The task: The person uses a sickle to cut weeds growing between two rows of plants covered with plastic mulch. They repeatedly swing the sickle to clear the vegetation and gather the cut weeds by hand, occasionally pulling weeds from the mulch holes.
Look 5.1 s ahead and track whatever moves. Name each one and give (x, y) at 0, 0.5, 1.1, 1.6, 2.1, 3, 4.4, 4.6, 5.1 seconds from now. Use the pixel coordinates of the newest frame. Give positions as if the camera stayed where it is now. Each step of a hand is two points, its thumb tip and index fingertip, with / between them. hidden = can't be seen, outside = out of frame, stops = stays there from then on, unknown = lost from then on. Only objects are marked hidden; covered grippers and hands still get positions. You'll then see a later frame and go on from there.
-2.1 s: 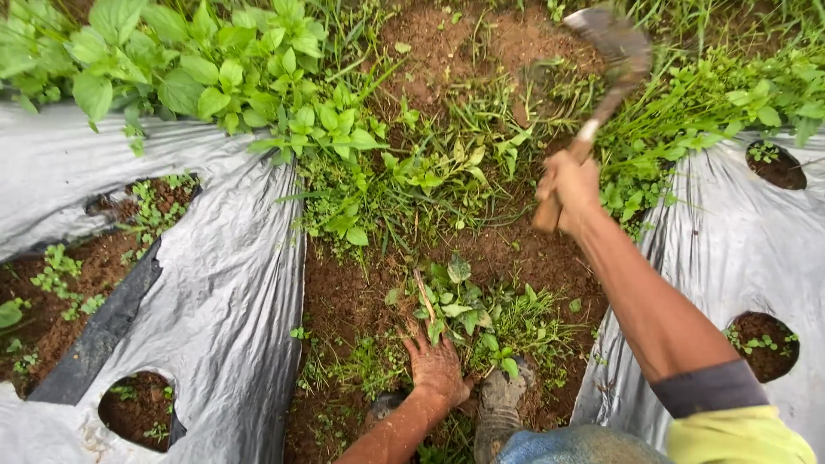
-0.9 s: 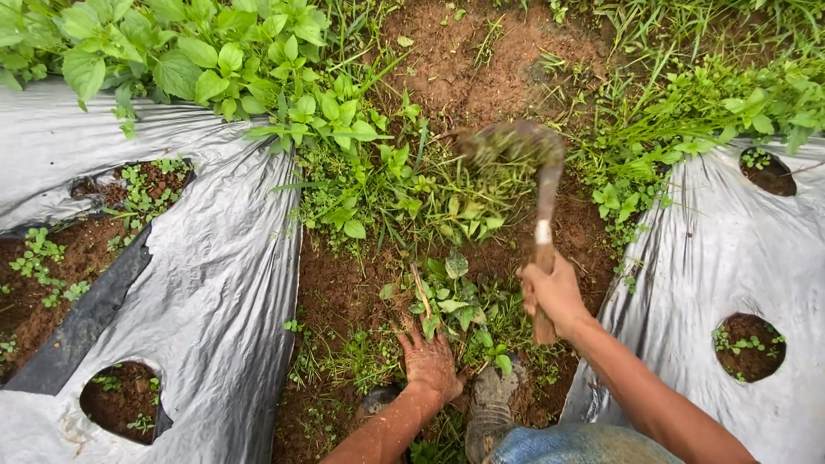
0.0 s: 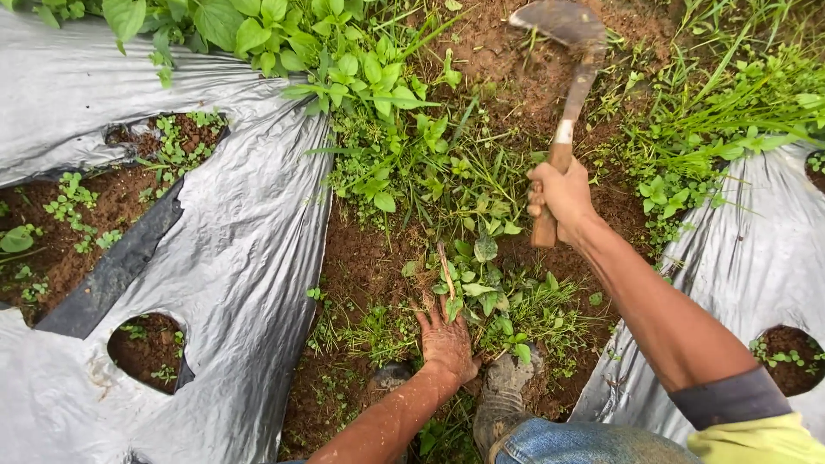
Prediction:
sickle with wooden handle: (569, 116) (518, 209) (546, 259) (643, 175) (510, 185) (530, 230) (523, 245) (541, 205) (545, 283)
left hand: (483, 361)/(461, 313) (481, 359)/(458, 312) (479, 359)/(456, 313) (479, 362)/(455, 315) (481, 362)/(457, 309) (479, 360)/(460, 309) (476, 365)/(456, 308) (475, 364)/(459, 309) (489, 332)/(479, 317)
right hand: (527, 191)/(532, 177) (533, 256)/(528, 241) (542, 308)/(542, 297) (578, 236)/(580, 222) (513, 239)/(514, 231) (536, 287)/(531, 278) (536, 298)/(539, 292) (532, 268)/(532, 256) (553, 341)/(554, 321)

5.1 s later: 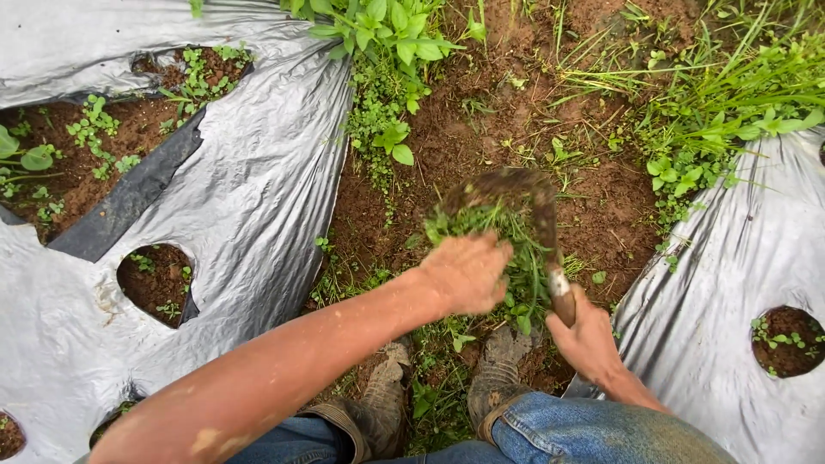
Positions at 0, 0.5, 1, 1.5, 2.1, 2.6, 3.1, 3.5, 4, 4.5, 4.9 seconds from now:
sickle with wooden handle: (553, 260) (548, 157) (528, 229) (564, 217) (509, 131) (510, 139) (500, 99) (479, 116) (473, 133) (465, 167) (479, 177)
bunch of cut leafy weeds: (492, 251) (442, 316) (405, 353) stops
left hand: (494, 298)/(485, 283) (417, 319)/(428, 304) (378, 344)/(392, 320) (368, 274)/(374, 261) (361, 144)/(355, 89) (375, 91)/(391, 67) (393, 174)/(399, 141) (364, 85)/(354, 23) (374, 133)/(382, 128) (358, 193)/(374, 183) (357, 167)/(374, 142)
right hand: (556, 317)/(558, 298) (538, 224)/(538, 221) (536, 282)/(538, 259) (541, 278)/(540, 267) (488, 194)/(491, 186) (487, 197)/(492, 189) (479, 172)/(483, 164) (467, 180)/(470, 169) (469, 193)/(475, 186) (474, 218)/(473, 208) (486, 233)/(490, 228)

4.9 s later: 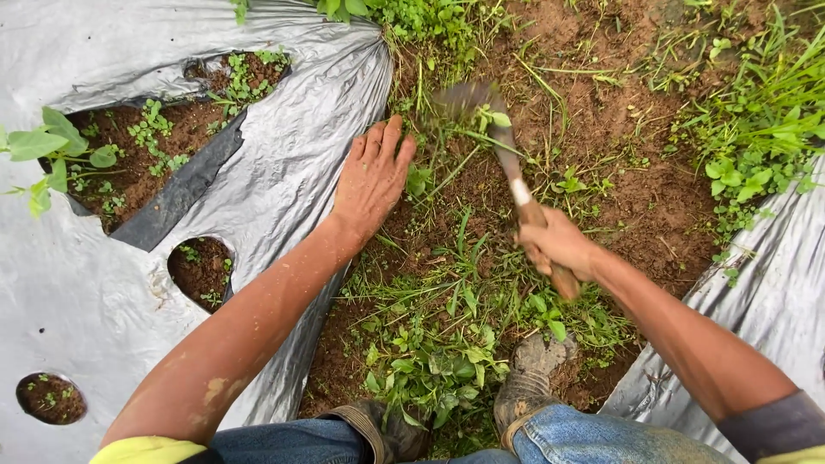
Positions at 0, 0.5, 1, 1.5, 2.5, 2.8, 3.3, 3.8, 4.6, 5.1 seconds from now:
sickle with wooden handle: (514, 179) (517, 225) (498, 230) stops
handful of small weed seedlings: (241, 82) (241, 82) (241, 82) (241, 82) (241, 82) (241, 82) (241, 82) (241, 82) (243, 76) (143, 96)
left hand: (389, 167)/(406, 143) (425, 162)/(433, 156) (295, 269)/(300, 241) (90, 234)/(75, 233) (95, 234)/(79, 232) (93, 236)/(79, 233) (100, 233)/(86, 230) (260, 87)/(225, 52) (264, 95)/(254, 86) (169, 93)/(168, 87)
right hand: (520, 237)/(524, 233) (500, 288)/(509, 281) (463, 200)/(466, 186) (167, 122)/(145, 112) (180, 160)/(188, 162) (156, 123)/(163, 124) (431, 292)/(414, 257) (497, 257)/(497, 250) (476, 235)/(485, 235) (476, 230)/(484, 226)

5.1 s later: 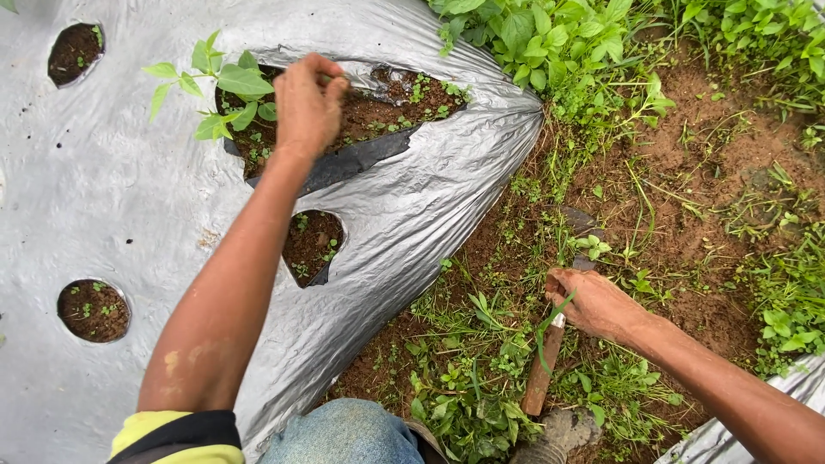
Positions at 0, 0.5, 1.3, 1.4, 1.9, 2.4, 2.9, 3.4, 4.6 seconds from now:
sickle with wooden handle: (565, 307) (565, 307) (565, 307) (565, 307) (565, 307) (565, 307) (562, 304) (713, 291) outside
handful of small weed seedlings: (329, 80) (334, 91) (418, 93) (421, 87) (454, 87) (438, 101) (537, 222) hidden hidden
left hand: (343, 85)/(346, 80) (343, 99)/(324, 89) (426, 107)/(417, 89) (427, 93)/(421, 92) (460, 91)/(458, 89) (448, 116)/(446, 103) (536, 237)/(542, 223) (522, 282)/(526, 262) (624, 272)/(618, 224)
right hand: (547, 298)/(552, 297) (548, 303)/(552, 302) (548, 298)/(553, 297) (548, 297)/(554, 298) (552, 299)/(555, 292) (555, 305)/(564, 314) (535, 349)/(551, 366) (651, 310)/(646, 311) outside/(806, 234)

